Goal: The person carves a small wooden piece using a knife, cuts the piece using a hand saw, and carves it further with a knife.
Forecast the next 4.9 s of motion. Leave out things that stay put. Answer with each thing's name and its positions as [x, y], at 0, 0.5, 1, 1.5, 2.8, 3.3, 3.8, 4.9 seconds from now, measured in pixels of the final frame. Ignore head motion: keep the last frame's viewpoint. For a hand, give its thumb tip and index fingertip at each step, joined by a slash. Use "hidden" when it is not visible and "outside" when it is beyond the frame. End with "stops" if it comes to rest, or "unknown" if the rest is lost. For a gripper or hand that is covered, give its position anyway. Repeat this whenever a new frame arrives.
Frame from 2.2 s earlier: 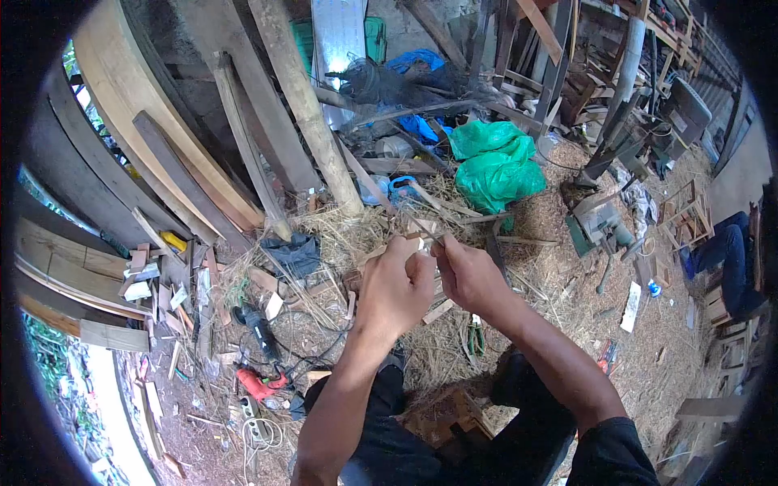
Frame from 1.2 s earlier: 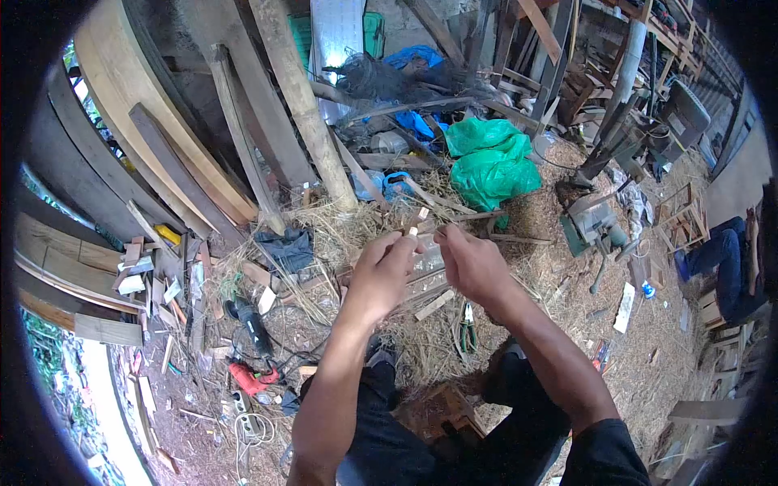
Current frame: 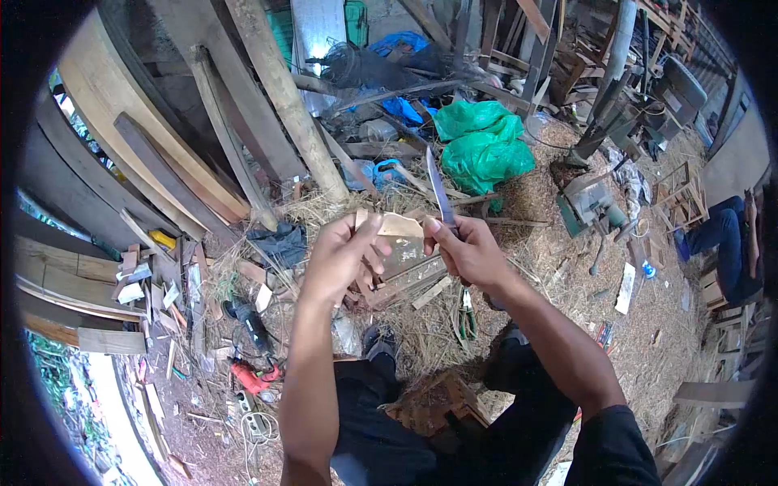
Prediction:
small carved wooden piece: [391, 225] [400, 215] [396, 215] [378, 226] [399, 242] [391, 256] [402, 253] [405, 252]
knife with dark handle: [445, 209] [459, 208] [460, 207] [443, 216] [431, 259] [414, 276] [424, 266] [412, 250]
left hand: [378, 216]/[383, 234] [336, 191]/[384, 212] [355, 215]/[373, 212] [359, 236]/[362, 220] [406, 242]/[399, 232] [389, 265]/[384, 256] [399, 259]/[396, 255] [397, 260]/[397, 256]
right hand: [433, 226]/[431, 249] [448, 217]/[439, 240] [445, 214]/[438, 241] [429, 225]/[423, 252] [429, 268]/[426, 273] [414, 282]/[419, 287] [426, 279]/[431, 279] [419, 267]/[422, 264]

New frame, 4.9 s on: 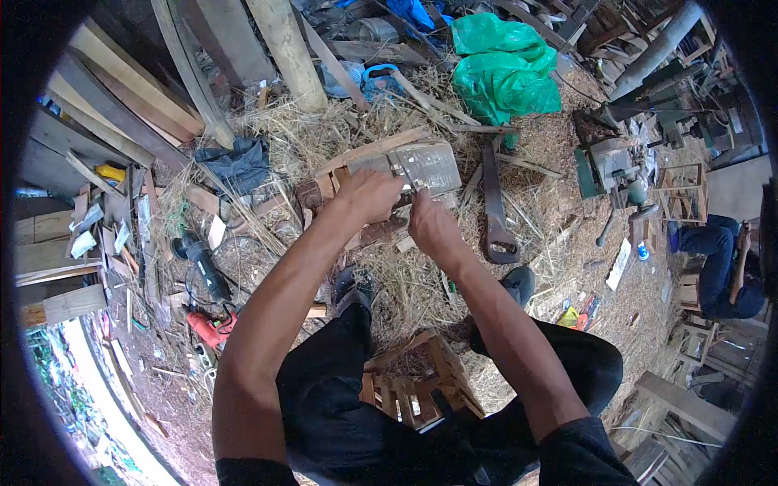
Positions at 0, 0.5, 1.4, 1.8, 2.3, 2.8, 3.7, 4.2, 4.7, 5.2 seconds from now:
knife with dark handle: [412, 185] [425, 199] [420, 187] [416, 181] [422, 199] [430, 178] [410, 181] [429, 205] [422, 193] [425, 195]
right hand: [419, 210]/[424, 206] [424, 217]/[433, 213] [424, 209]/[429, 206] [421, 204]/[426, 201] [426, 223]/[430, 215] [430, 200]/[437, 195] [416, 202]/[420, 199] [430, 222]/[436, 219] [424, 212]/[427, 209] [428, 213]/[434, 211]

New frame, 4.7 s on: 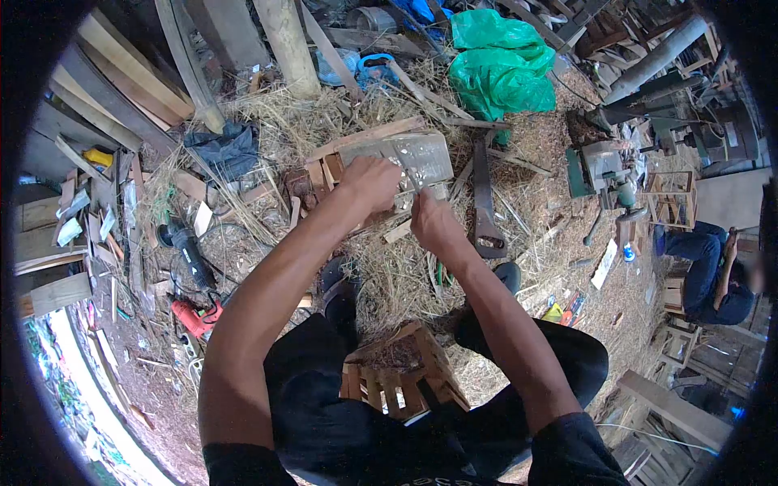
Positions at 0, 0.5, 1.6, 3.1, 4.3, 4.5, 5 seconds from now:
small carved wooden piece: hidden hidden [397, 169] [394, 172] [533, 109] [555, 130] [576, 159]
knife with dark handle: [415, 185] [417, 187] [420, 174] [450, 184] [613, 116] [634, 130] [646, 165]
left hand: [381, 190]/[379, 186] [383, 193]/[382, 189] [379, 193]/[377, 190] [384, 181]/[387, 168] [423, 22]/[459, 51] [493, 76]/[507, 94] [530, 109]/[533, 108]
right hand: [416, 203]/[419, 201] [420, 205]/[426, 203] [421, 192]/[428, 192] [445, 192]/[448, 194] [600, 122]/[577, 133] [619, 130]/[596, 143] [632, 165]/[606, 167]

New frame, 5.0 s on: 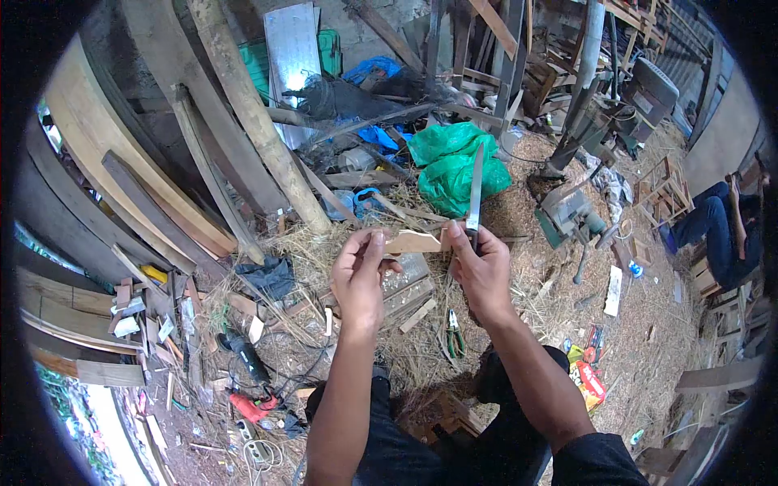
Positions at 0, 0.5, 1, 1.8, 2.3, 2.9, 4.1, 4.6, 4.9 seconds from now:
small carved wooden piece: [412, 242] [409, 239] [401, 235] [381, 251] [417, 258] [429, 252] [397, 249] [422, 256] [398, 250]
knife with dark handle: [473, 219] [477, 224] [475, 228] [456, 248] [421, 278] [423, 275] [454, 258] [426, 275] [445, 244]
left hand: [373, 235]/[383, 230] [368, 246]/[377, 232] [368, 250]/[363, 221] [371, 253]/[378, 232] [408, 273]/[411, 250] [440, 275]/[421, 235] [405, 260]/[405, 235] [423, 275]/[413, 243] [412, 266]/[401, 236]
right hand: [455, 226]/[447, 234] [453, 235]/[445, 227] [444, 244]/[443, 230] [445, 259]/[458, 267] [433, 279]/[447, 277] [434, 269]/[444, 264] [440, 265]/[455, 268] [438, 276]/[445, 275] [443, 258]/[448, 256]

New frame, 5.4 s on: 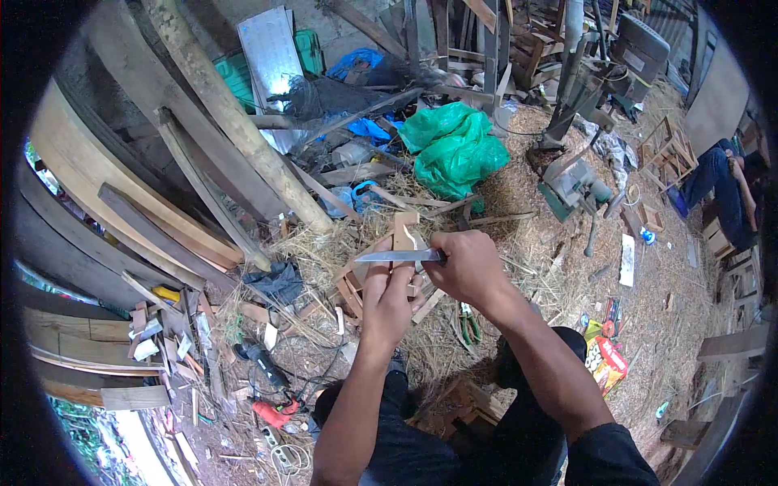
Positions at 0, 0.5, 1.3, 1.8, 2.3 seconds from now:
small carved wooden piece: [406, 242] [416, 247] [347, 260] [399, 257] [404, 265]
knife with dark handle: [416, 255] [415, 267] [441, 242] [406, 278] [411, 277]
left hand: [404, 255]/[406, 237] [405, 255]/[417, 247] [330, 263]/[346, 256] [392, 269]/[403, 273] [386, 273]/[402, 280]
right hand: [430, 260]/[442, 257] [431, 267]/[440, 260] [461, 248]/[464, 241] [421, 270]/[432, 267] [426, 264]/[433, 259]

